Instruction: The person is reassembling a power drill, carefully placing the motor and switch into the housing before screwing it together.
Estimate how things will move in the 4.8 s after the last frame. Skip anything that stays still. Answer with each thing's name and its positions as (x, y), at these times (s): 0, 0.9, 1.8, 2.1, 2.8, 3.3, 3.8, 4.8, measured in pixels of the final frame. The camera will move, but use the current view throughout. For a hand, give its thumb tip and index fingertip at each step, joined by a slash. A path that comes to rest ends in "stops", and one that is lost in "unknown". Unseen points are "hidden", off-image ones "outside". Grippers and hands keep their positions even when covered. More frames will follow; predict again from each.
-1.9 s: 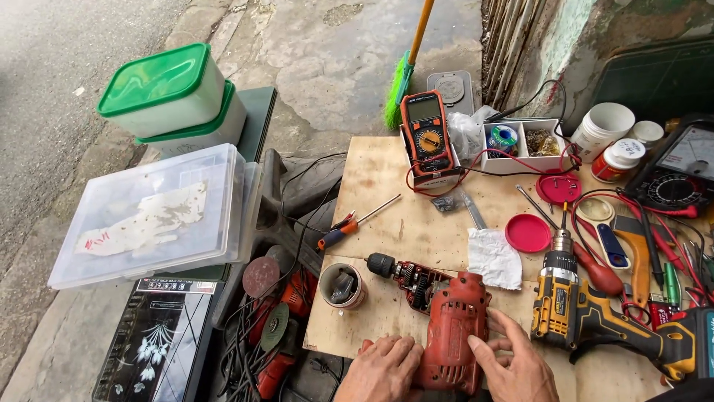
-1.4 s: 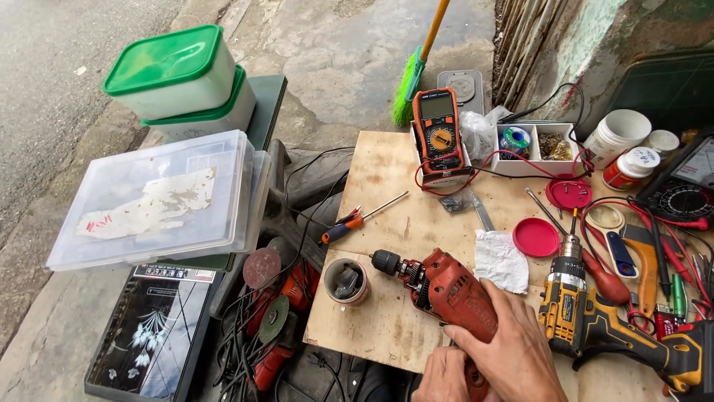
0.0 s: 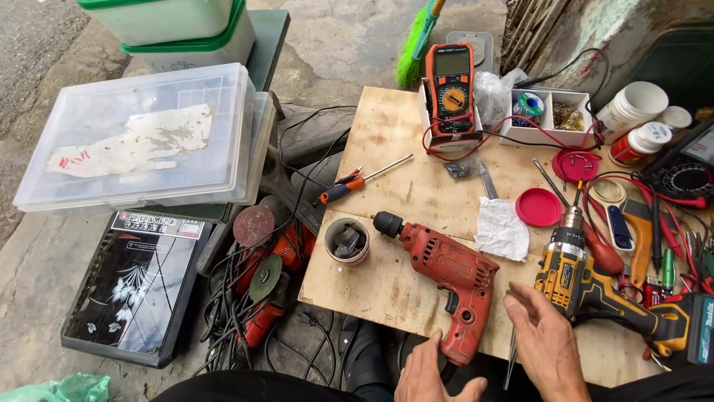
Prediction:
red corded drill body: (452, 271) (462, 272) (425, 248) (428, 243) (459, 259) (473, 272) (468, 270) (472, 256)
red drill housing cover: (457, 269) (458, 269) (430, 249) (434, 251) (463, 268) (466, 270) (463, 266) (466, 264)
yellow and black cordless driver: (589, 295) (589, 295) (589, 295) (589, 295) (589, 295) (584, 289) (619, 297) hidden
left hand: (478, 377)/(438, 332) (472, 367)/(443, 324) (408, 269)/(410, 256) (427, 267)/(411, 260) (437, 250)/(410, 251) (444, 246)/(411, 245) (474, 268)/(399, 248) (473, 270)/(402, 247)
right hand: (508, 299)/(508, 285) (480, 308)/(476, 314) (437, 190)/(456, 170) (438, 207)/(449, 191) (519, 308)/(521, 285) (598, 320)/(607, 261) (612, 314)/(637, 256) unknown

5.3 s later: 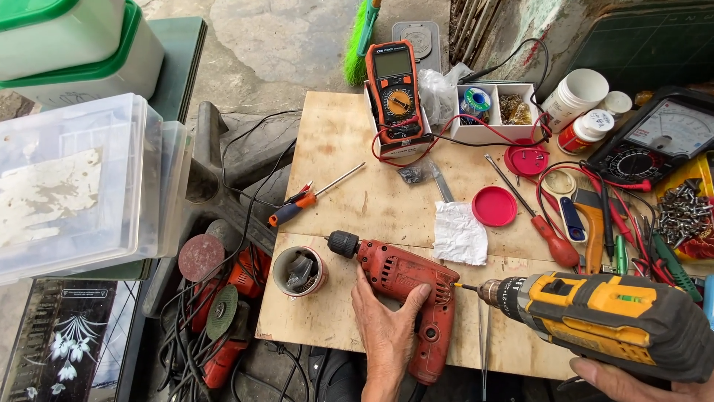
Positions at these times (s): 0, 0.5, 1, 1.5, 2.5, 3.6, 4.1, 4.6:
yellow and black cordless driver: hidden hidden (548, 279) (552, 283) (562, 286) (596, 285) (503, 229) (465, 229)

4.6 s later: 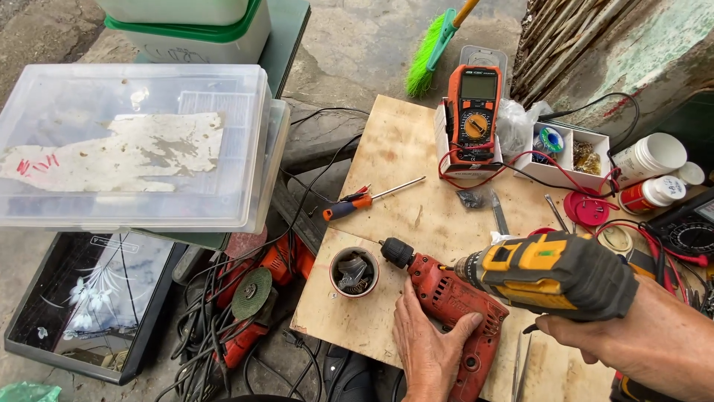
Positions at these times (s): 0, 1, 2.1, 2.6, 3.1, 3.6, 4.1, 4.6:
red corded drill body: (457, 306) (459, 305) (458, 307) (458, 307) (457, 311) (453, 315) (452, 317) (451, 321)
red drill housing cover: (465, 304) (465, 304) (466, 306) (465, 306) (463, 309) (459, 314) (459, 317) (458, 322)
yellow and black cordless driver: (549, 275) (528, 253) (537, 247) (534, 251) (565, 240) (529, 284) (505, 293) (495, 299)
left hand: (479, 314)/(406, 276) (480, 314)/(410, 276) (475, 317)/(414, 281) (474, 317)/(416, 280) (468, 322)/(415, 282) (465, 325)/(415, 289) stops
right hand: (542, 319)/(522, 281) (528, 297)/(490, 256) (541, 290)/(509, 264) (538, 293)/(506, 256) (566, 290)/(557, 248) (535, 325)/(524, 290) (521, 331)/(561, 332) (520, 334)/(527, 328)

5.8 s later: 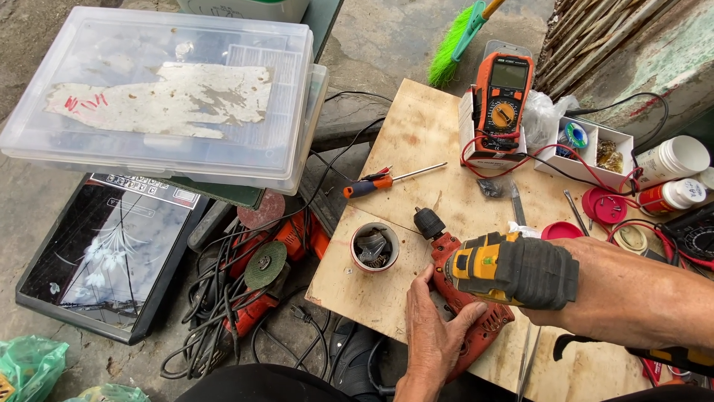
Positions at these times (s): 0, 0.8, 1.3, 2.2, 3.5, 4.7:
red corded drill body: (466, 301) (465, 303) (465, 304) (472, 295) (477, 296) (481, 280)
red drill housing cover: (475, 306) (474, 307) (474, 307) (479, 293) (485, 294) (488, 280)
yellow and black cordless driver: (513, 270) (512, 273) (514, 273) (664, 317) (623, 324) (581, 312)
left hand: (482, 305)/(431, 266) (483, 304)/(431, 266) (483, 304)/(432, 267) (429, 299)/(420, 284) (479, 292)/(449, 281) (467, 259)/(448, 262)
right hand: (523, 306)/(544, 301) (521, 308)/(541, 304) (522, 308)/(540, 301) (621, 356)/(603, 339) (586, 356)/(618, 301) (553, 345)/(581, 329)

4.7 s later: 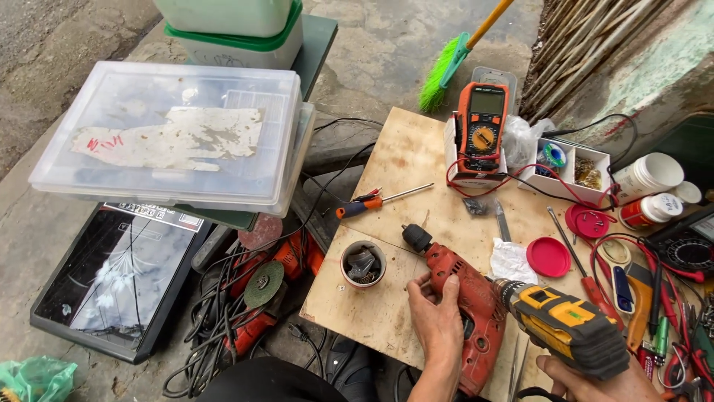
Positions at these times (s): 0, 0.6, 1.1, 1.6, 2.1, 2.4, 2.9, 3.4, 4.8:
yellow and black cordless driver: (563, 326) (576, 331) (581, 330) (562, 301) (537, 268) (505, 257) (499, 250) (501, 247) (525, 245)
left hand: (452, 276)/(435, 279) (461, 277)/(431, 270) (450, 258)/(431, 262) (436, 262)/(428, 261) (432, 265)/(428, 265) (433, 265)/(429, 266) (433, 268)/(429, 266) (433, 267)/(428, 266) (450, 270)/(424, 258)
right hand: (537, 359)/(565, 343) (544, 362)/(548, 376) (552, 362)/(582, 298) (614, 337)/(609, 324) (522, 314)/(519, 306) (503, 299)/(489, 272) (497, 291)/(474, 264) (499, 287)/(485, 275) (520, 286)/(501, 268)

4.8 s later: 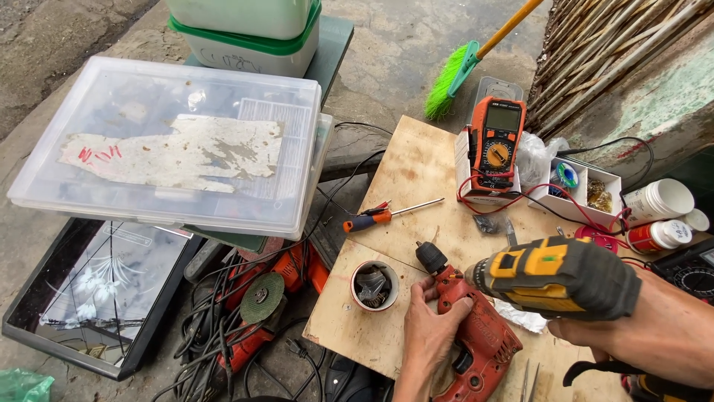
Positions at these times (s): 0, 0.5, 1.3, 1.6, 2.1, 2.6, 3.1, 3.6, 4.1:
red corded drill body: (476, 325) (474, 325) (474, 324) (474, 325) (473, 327) (474, 327) (473, 327) (479, 333) (500, 329)
red drill housing cover: (483, 325) (482, 326) (481, 323) (482, 325) (481, 326) (481, 327) (481, 326) (487, 332) (509, 334)
yellow and black cordless driver: (553, 278) (576, 279) (555, 253) (551, 253) (548, 254) (545, 259) (540, 261) (679, 356) hidden
left hand: (468, 297)/(436, 279) (478, 288)/(438, 282) (473, 287)/(443, 284) (473, 286)/(441, 282) (471, 288)/(442, 282) (471, 289)/(442, 283) (470, 287)/(443, 284) (452, 302)/(444, 297) (456, 310)/(499, 312)
right hand: (549, 323)/(526, 300) (561, 319)/(550, 304) (545, 303)/(528, 289) (541, 302)/(527, 286) (536, 301)/(509, 262) (545, 305)/(516, 271) (548, 310)/(522, 288) (659, 386)/(664, 322) unknown

